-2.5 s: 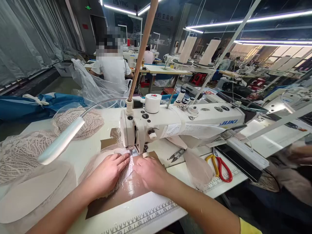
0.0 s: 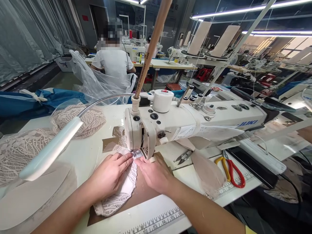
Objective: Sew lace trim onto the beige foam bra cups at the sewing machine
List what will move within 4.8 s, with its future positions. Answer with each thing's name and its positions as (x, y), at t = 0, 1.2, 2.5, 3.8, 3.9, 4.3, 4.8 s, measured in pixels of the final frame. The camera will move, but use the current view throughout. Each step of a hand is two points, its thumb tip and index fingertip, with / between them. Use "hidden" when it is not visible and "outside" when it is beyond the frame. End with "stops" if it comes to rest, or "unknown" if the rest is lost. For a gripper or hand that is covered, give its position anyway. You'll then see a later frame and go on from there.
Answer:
beige foam bra cup with lace: (116, 182) (117, 169) (113, 161) (114, 159) stops
left hand: (123, 169)/(135, 161) (128, 168)/(137, 162) (128, 173)/(136, 167) (127, 171)/(122, 178) (127, 170)/(121, 178) (125, 170)/(120, 178) (126, 170)/(124, 176)

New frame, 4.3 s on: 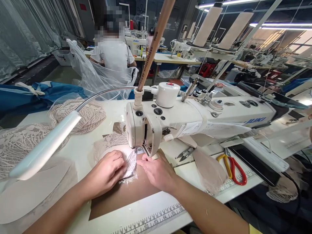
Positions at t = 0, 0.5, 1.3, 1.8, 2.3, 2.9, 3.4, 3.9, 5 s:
left hand: (126, 166)/(121, 174) (127, 166)/(125, 172) (130, 165)/(135, 161) (130, 168)/(134, 171) (126, 168)/(131, 167) (128, 172)/(132, 170) (130, 176)/(136, 172) (133, 165)/(138, 160) (132, 169)/(135, 165)
right hand: (146, 165)/(138, 166) (146, 166)/(137, 165) (147, 162)/(137, 157) (139, 164)/(135, 159) (136, 164)/(136, 166) (138, 169)/(140, 173) (144, 172)/(139, 170) (144, 166)/(140, 167) (145, 169)/(139, 166)

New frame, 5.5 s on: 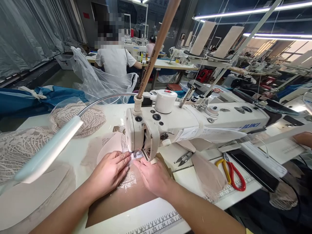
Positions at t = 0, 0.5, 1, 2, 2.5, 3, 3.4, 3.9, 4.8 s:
beige foam bra cup with lace: (109, 151) (106, 144) (100, 144) stops
beige foam bra cup with lace: (33, 193) (33, 193) (42, 204) (126, 194) (127, 192) (124, 189) (117, 186) (114, 186) (111, 181)
left hand: (128, 166)/(132, 160) (122, 156)/(125, 149) (65, 162)/(61, 158) (122, 167)/(123, 170) (131, 177)/(134, 164) (131, 174)/(134, 158) (123, 169)/(133, 163) (130, 174)/(135, 169) (130, 176)/(140, 169)
right hand: (142, 169)/(134, 163) (141, 168)/(134, 165) (143, 169)/(134, 167) (139, 180)/(140, 186) (138, 175)/(136, 168) (138, 172)/(139, 168) (144, 167)/(140, 168) (145, 172)/(144, 175) (143, 169)/(137, 167)

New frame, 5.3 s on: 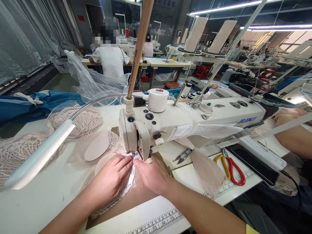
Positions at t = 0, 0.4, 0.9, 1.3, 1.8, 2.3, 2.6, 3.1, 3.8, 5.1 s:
beige foam bra cup with lace: (111, 181) (112, 178) (112, 172) (113, 170) (113, 169) (112, 169) (113, 171) (113, 168) (113, 165) (114, 164)
left hand: (129, 172)/(137, 163) (128, 171)/(136, 163) (128, 166)/(135, 163) (128, 172)/(132, 161) (125, 172)/(121, 181) (122, 172)/(115, 182) (121, 169)/(114, 179) (125, 176)/(133, 168) (127, 173)/(134, 163) (120, 180)/(135, 180)
right hand: (142, 166)/(136, 165) (142, 167)/(136, 166) (143, 167)/(137, 167) (143, 166)/(135, 164) (143, 166)/(137, 167) (142, 168)/(134, 165) (142, 174)/(133, 176) (145, 173)/(137, 172) (143, 167)/(134, 161) (145, 176)/(134, 177)

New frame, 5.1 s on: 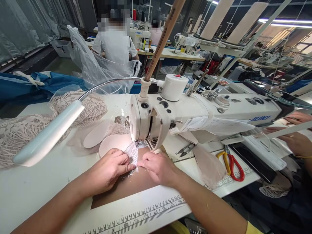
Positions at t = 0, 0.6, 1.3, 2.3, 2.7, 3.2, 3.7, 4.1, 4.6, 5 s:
beige foam bra cup with lace: (118, 151) (118, 150) (118, 147) (115, 159) (112, 161) (112, 160) (111, 159) (111, 157) (109, 154) (110, 147)
left hand: (124, 167)/(139, 168) (131, 159)/(138, 155) (130, 156)/(137, 153) (128, 159)/(124, 156) (135, 165)/(138, 161) (135, 164)/(139, 155) (135, 162)/(139, 157) (134, 162)/(139, 155) (131, 160)/(139, 155) (126, 156)/(135, 152)
right hand: (148, 166)/(137, 165) (146, 168)/(142, 170) (148, 159)/(140, 156) (149, 154)/(141, 152) (148, 157)/(141, 156) (146, 162)/(143, 164) (147, 168)/(143, 168) (145, 168)/(146, 170) (145, 165)/(143, 165) (146, 163)/(139, 158)

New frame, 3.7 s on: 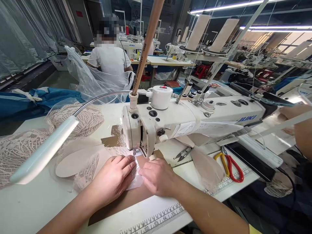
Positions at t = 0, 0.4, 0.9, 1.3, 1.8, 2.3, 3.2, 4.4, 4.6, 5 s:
beige foam bra cup with lace: (109, 169) (108, 168) (107, 164) (107, 158) (108, 150) (104, 152) (114, 184) (113, 225) (113, 225) (115, 231)
black metal thread snips: (183, 154) (183, 154) (183, 154) (183, 154) (183, 154) (183, 154) (180, 156) (130, 181) (130, 181) (129, 184)
left hand: (132, 171)/(136, 166) (132, 171)/(136, 164) (128, 169)/(137, 164) (123, 165)/(133, 160) (121, 160)/(129, 152) (120, 158)/(123, 151) (113, 164)/(113, 153) (124, 187)/(114, 194) (125, 188)/(110, 197) (129, 193)/(109, 197)
right hand: (145, 176)/(141, 176) (143, 176)/(144, 179) (143, 173)/(141, 173) (144, 171)/(137, 167) (142, 165)/(134, 160) (149, 167)/(139, 162) (185, 157)/(175, 153) (128, 185)/(122, 181) (129, 184)/(124, 183) (128, 189)/(125, 185)

